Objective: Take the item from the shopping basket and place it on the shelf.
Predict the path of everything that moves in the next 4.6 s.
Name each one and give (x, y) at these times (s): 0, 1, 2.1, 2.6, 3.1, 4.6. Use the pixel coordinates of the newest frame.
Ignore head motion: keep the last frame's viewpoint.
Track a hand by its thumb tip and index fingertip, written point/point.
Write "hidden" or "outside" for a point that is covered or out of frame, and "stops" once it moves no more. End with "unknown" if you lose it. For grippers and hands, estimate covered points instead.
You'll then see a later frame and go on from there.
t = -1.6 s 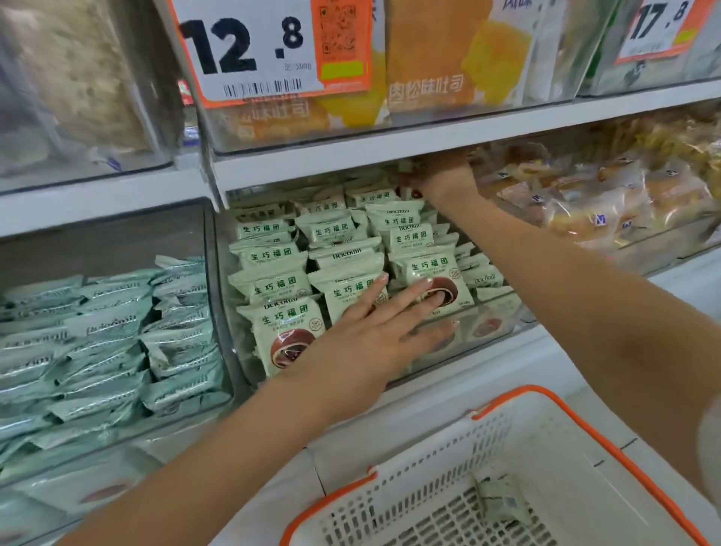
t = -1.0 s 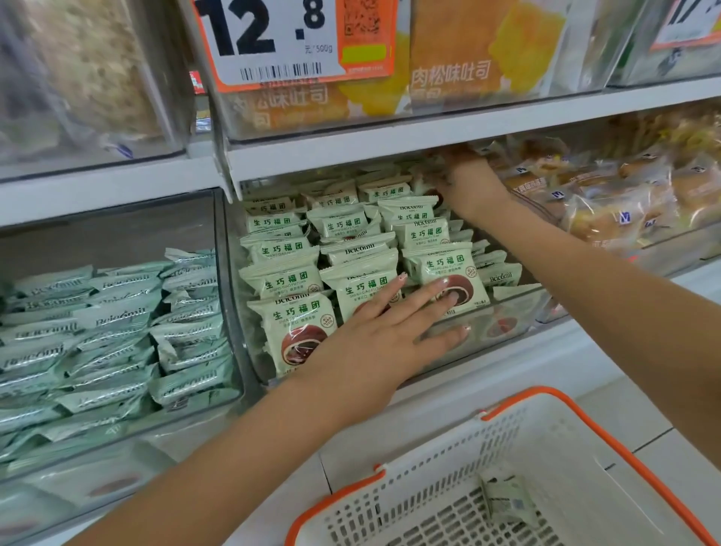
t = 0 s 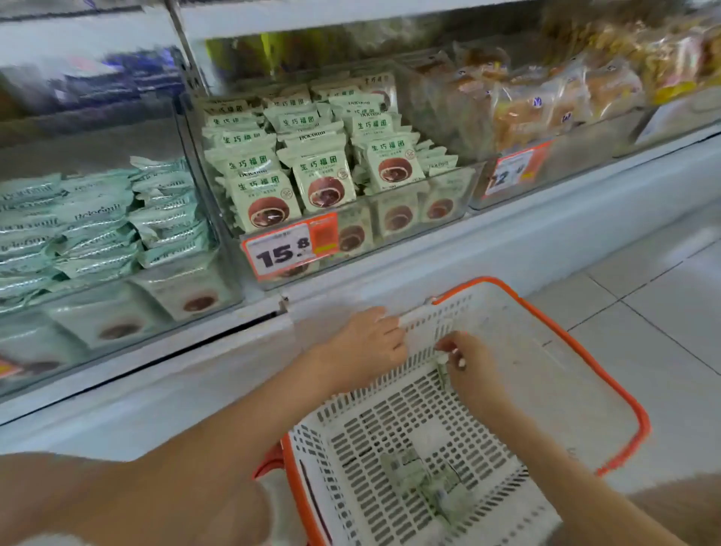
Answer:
light green chocolate mochi packet: (403, 467) (396, 429) (489, 113) (417, 102) (384, 97) (390, 105)
left hand: (378, 351)/(389, 349) (361, 452)/(387, 400) (404, 202)/(402, 130) (363, 233)/(375, 160) (362, 222)/(378, 159) (385, 411)/(397, 415)
right hand: (457, 355)/(437, 346) (395, 441)/(402, 418) (484, 127)/(497, 91) unknown

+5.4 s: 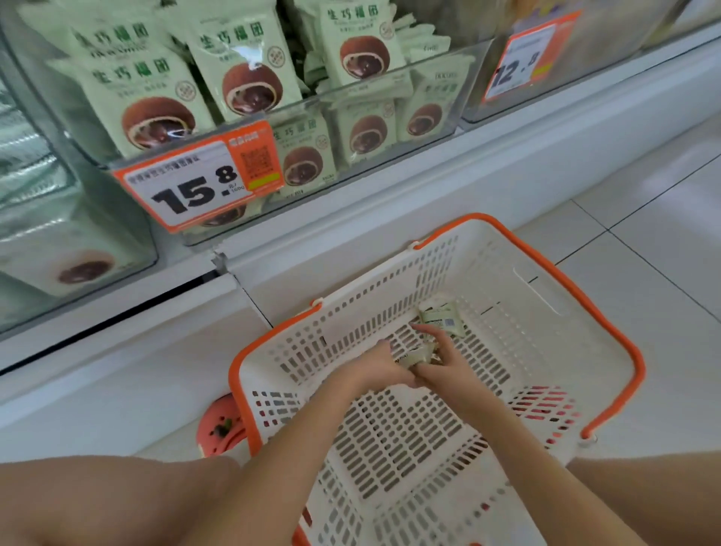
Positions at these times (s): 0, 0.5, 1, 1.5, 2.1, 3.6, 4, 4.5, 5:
light green chocolate mochi packet: (417, 357) (461, 285) (516, 177) (410, 122) outside outside stops
light green chocolate mochi packet: (442, 319) (442, 319) (442, 319) (442, 319) (442, 319) (442, 319) (442, 319) (426, 336) (448, 299)
left hand: (422, 384)/(404, 350) (428, 295)/(464, 219) (535, 198)/(479, 175) (430, 109)/(402, 78) (311, 137)/(327, 38) (377, 283)/(407, 277) (404, 344)/(407, 324) (383, 355)/(384, 340) (432, 336)/(439, 262)
right hand: (413, 373)/(406, 328) (480, 279)/(481, 211) (520, 183)/(553, 189) (364, 159)/outside outside (512, 315)/(481, 318) (442, 353)/(444, 312) (423, 349)/(427, 325) (470, 284)/(432, 301)

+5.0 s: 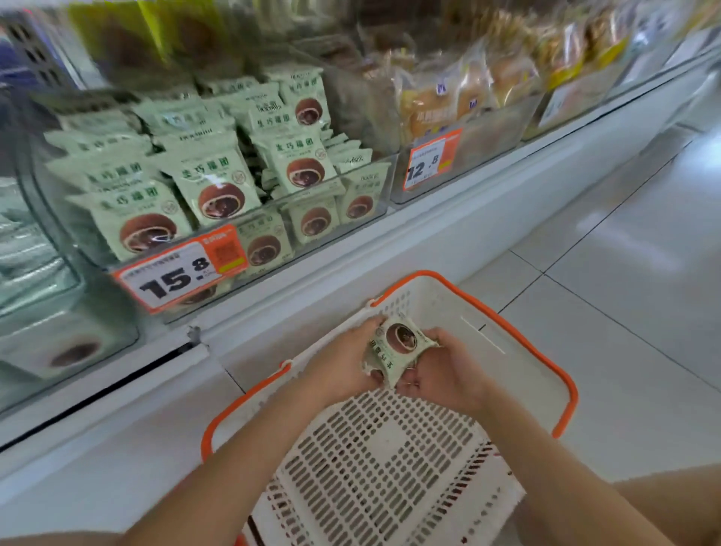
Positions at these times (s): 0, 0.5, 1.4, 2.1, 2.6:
light green chocolate mochi packet: (398, 347) (403, 289) (341, 184) (306, 83) (304, 94)
left hand: (388, 381)/(388, 315) (405, 360)/(384, 243) (338, 186)/(325, 162) (268, 210)/(298, 150) (253, 245)/(290, 190)
right hand: (411, 331)/(382, 350) (405, 274)/(385, 264) (315, 234)/(324, 134) (294, 96)/(311, 47) (311, 113)/(305, 62)

